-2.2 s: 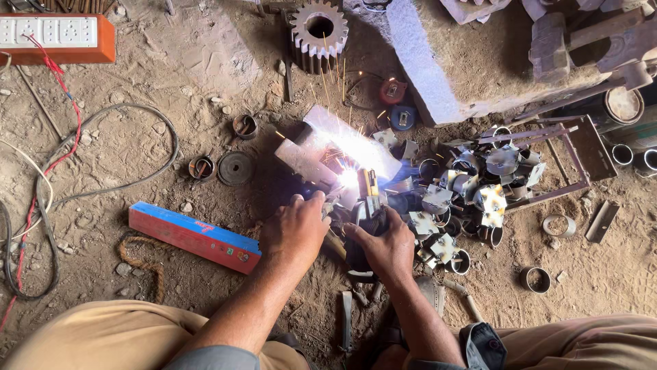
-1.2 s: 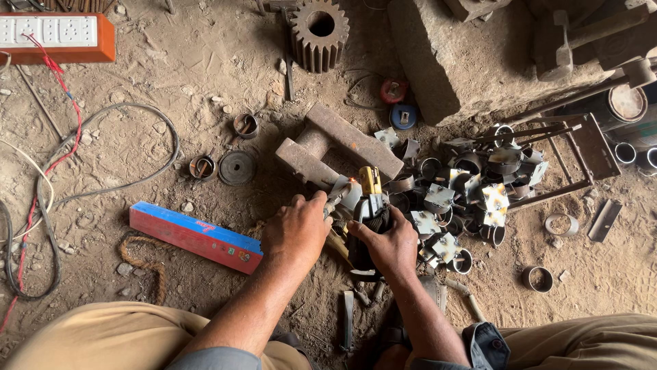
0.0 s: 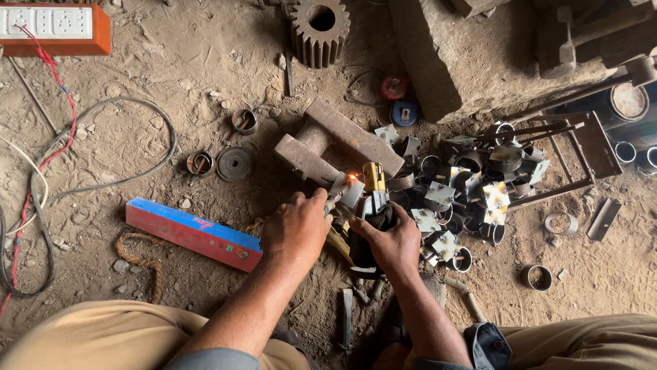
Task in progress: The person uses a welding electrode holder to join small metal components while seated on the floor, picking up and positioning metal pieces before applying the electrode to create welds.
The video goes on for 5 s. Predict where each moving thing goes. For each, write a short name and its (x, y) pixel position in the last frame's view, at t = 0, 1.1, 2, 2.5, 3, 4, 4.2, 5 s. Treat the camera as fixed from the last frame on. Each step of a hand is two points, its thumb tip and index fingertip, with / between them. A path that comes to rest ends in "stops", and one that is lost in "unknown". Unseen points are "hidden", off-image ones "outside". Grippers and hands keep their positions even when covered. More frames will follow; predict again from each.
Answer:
yellow and black electrode holder: (376, 193) (387, 190) (386, 214) (385, 214) (385, 214) (382, 215) (398, 213) (388, 188)
crumpled black glove: (363, 245) (367, 240) (367, 270) (366, 270) (365, 270) (365, 271) (371, 264) (388, 240)
right hand: (353, 223)/(380, 207) (364, 219)/(388, 205) (364, 243)/(389, 233) (363, 243)/(385, 233) (360, 243)/(386, 231) (358, 244)/(375, 233) (371, 235)/(396, 223) (373, 222)/(402, 201)

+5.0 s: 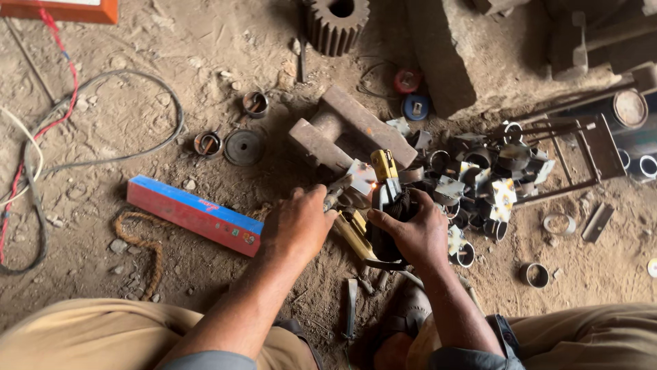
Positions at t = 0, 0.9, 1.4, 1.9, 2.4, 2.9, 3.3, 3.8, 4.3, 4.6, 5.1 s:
yellow and black electrode holder: (389, 183) (375, 181) (376, 177) (378, 180) (378, 175) (376, 174) (373, 178) (372, 176) (402, 194) (393, 214) (388, 210)
crumpled black glove: (386, 234) (378, 226) (380, 223) (383, 224) (381, 221) (380, 222) (379, 224) (378, 224) (388, 242) (380, 262) (379, 259)
left hand: (334, 215)/(321, 198) (332, 206)/(325, 200) (330, 202)/(327, 197) (327, 205)/(326, 207) (330, 211)/(327, 211) (329, 202)/(324, 196) (332, 204)/(327, 196) (324, 199)/(322, 198) (331, 204)/(325, 194) (342, 209)/(327, 197) (329, 209)/(327, 195)
right hand: (373, 216)/(401, 197) (360, 215)/(394, 188) (362, 208)/(392, 183) (359, 210)/(387, 191) (364, 205)/(392, 182) (363, 207)/(392, 184) (361, 210)/(391, 184) (361, 211)/(384, 192) (389, 220)/(408, 209) (379, 242)/(408, 227) (369, 240)/(403, 224)

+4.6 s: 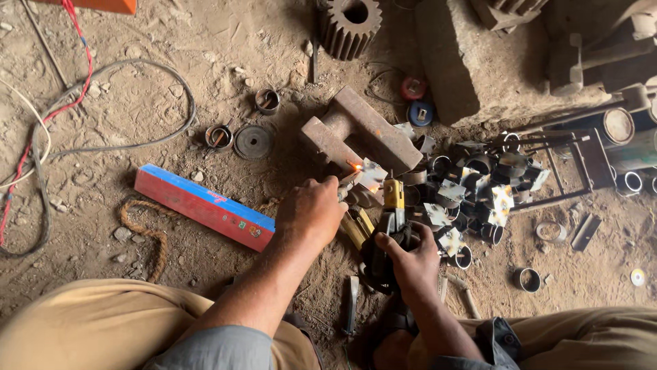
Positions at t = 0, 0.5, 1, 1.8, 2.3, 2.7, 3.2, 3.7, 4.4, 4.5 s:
yellow and black electrode holder: (393, 213) (389, 209) (390, 209) (384, 206) (383, 205) (387, 203) (383, 206) stops
left hand: (346, 205)/(331, 193) (333, 205)/(331, 191) (341, 211)/(330, 197) (327, 198)/(329, 185) (334, 213)/(328, 196) (333, 212)/(325, 200) (332, 212)/(327, 201) (334, 213)/(327, 201) (328, 207)/(323, 201) (325, 206)/(321, 203)
right hand: (380, 239)/(407, 226) (371, 236)/(403, 223) (373, 236)/(402, 223) (364, 232)/(397, 217) (364, 234)/(394, 220) (368, 230)/(399, 218) (365, 234)/(396, 222) (363, 234)/(395, 222) stops

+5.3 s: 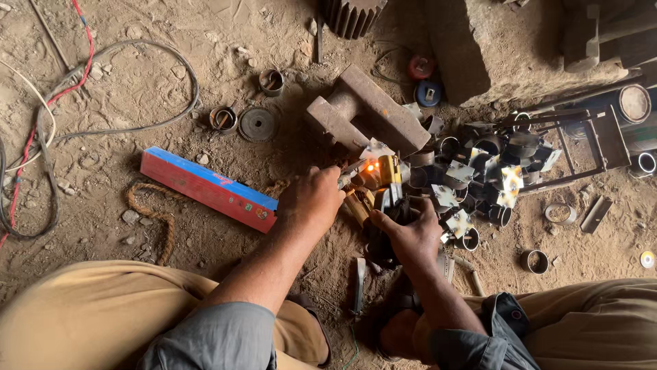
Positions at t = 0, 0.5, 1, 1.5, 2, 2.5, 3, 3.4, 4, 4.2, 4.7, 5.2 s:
yellow and black electrode holder: (393, 188) (389, 190) (433, 187) (440, 243) (418, 221) (404, 223) (392, 221) (425, 203) (436, 225) (445, 227) (469, 238) (454, 231)
metal pliers: (347, 175) (343, 176) (348, 177) (359, 178) (361, 165) (374, 159) (375, 207) (497, 48) (366, 183) (371, 195) (511, 174) (360, 201)
small metal plate-and-ring bracket: (376, 155) (374, 156) (376, 159) (383, 155) (385, 153) (385, 153) (385, 153) (385, 153) (385, 153) (385, 153) (448, 118) hidden
crumpled black glove: (383, 238) (381, 241) (401, 226) (408, 278) (386, 260) (367, 251) (367, 259) (389, 236) (391, 259) (397, 262) (416, 264) (402, 263)
left hand: (337, 192)/(332, 182) (338, 193)/(331, 183) (342, 195)/(333, 183) (344, 194)/(335, 181) (340, 184)/(323, 179) (344, 189)/(325, 183) (350, 233)/(340, 213) (394, 101)/(382, 82) (329, 177)/(323, 179) (328, 174)/(326, 185) (413, 150)/(415, 160) (326, 197)/(317, 191)
right hand: (374, 215)/(405, 203) (371, 216)/(400, 198) (419, 202)/(433, 197) (441, 248)/(409, 247) (423, 232)/(384, 235) (405, 242)/(375, 246) (379, 239)/(382, 230) (404, 221)/(407, 210) (415, 233)/(413, 230) (423, 235)/(420, 233) (452, 241)/(445, 237) (432, 238)/(426, 232)

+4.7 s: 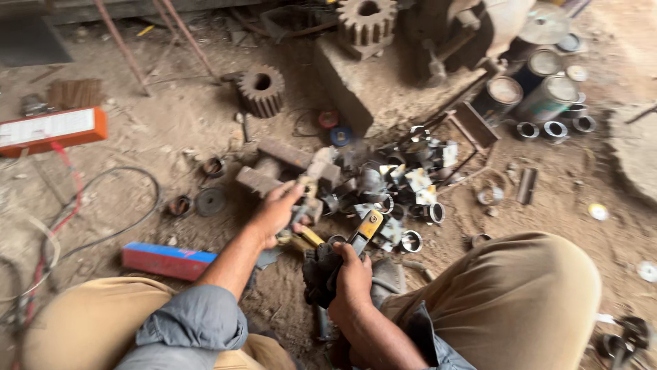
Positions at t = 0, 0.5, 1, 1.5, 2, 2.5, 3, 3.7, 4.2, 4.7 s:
yellow and black electrode holder: (358, 239) (344, 238) (342, 238) (340, 241) (339, 240) (336, 240) (338, 238) (339, 237) (363, 223) (470, 210)
metal pliers: (307, 182) (268, 236) (275, 275) (277, 276) stops
long welding electrode rod: hidden hidden hidden hidden hidden hidden hidden hidden (258, 275) (249, 250)
crumpled black glove: (322, 271) (308, 273) (306, 274) (307, 274) (308, 274) (306, 274) (309, 272) (307, 271) (327, 253) (413, 221)
left hand: (300, 188)/(309, 194) (269, 244)/(265, 242) (281, 279)/(263, 272) (254, 237)/(247, 242) (217, 212)/(216, 215) (205, 194)/(204, 195) (249, 247)/(251, 249) (252, 266)/(252, 270) (309, 290)/(307, 291) (318, 234)/(318, 237)
right hand: (340, 244)/(345, 245) (322, 246)/(327, 245) (318, 248)/(327, 250) (319, 246)/(325, 247) (320, 244)/(327, 247) (316, 245)/(324, 247) (317, 244)/(322, 246) (319, 242)/(322, 244) (347, 229)/(335, 227) (445, 204)/(436, 193)

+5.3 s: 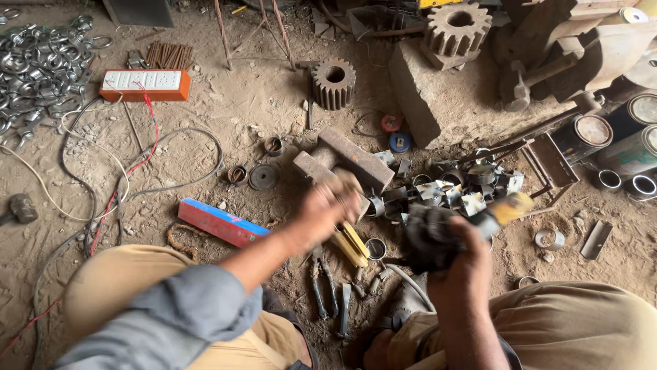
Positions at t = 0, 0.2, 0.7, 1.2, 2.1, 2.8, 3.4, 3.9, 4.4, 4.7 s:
yellow and black electrode holder: (486, 222) (410, 223) (355, 219) (364, 215) (375, 215) (368, 212) (365, 215) (406, 222) (413, 242) (418, 240)
long welding electrode rod: (301, 205) (304, 194) (312, 164) (327, 169) (353, 178) (251, 152) (249, 156) (305, 152) (316, 155) (318, 165)
crumpled black glove: (431, 238) (372, 247) (332, 258) (339, 254) (349, 252) (345, 253) (344, 252) (377, 258) (384, 280) (386, 279)
left hand: (360, 196)/(362, 193) (333, 167)/(336, 166) (318, 171)/(319, 168) (308, 158)/(323, 157) (322, 173)/(319, 181) (313, 162)/(303, 163) (317, 175)/(307, 171) (286, 151)/(282, 146) (289, 149)/(272, 148) (292, 157)/(278, 152)
right hand: (455, 224)/(446, 216) (388, 239)/(377, 227) (358, 250)/(343, 242) (359, 239)/(347, 231) (367, 233)/(359, 228) (357, 231)/(357, 224) (347, 236)/(358, 221) (391, 234)/(393, 226) (398, 259)/(406, 243) (397, 256)/(399, 245)

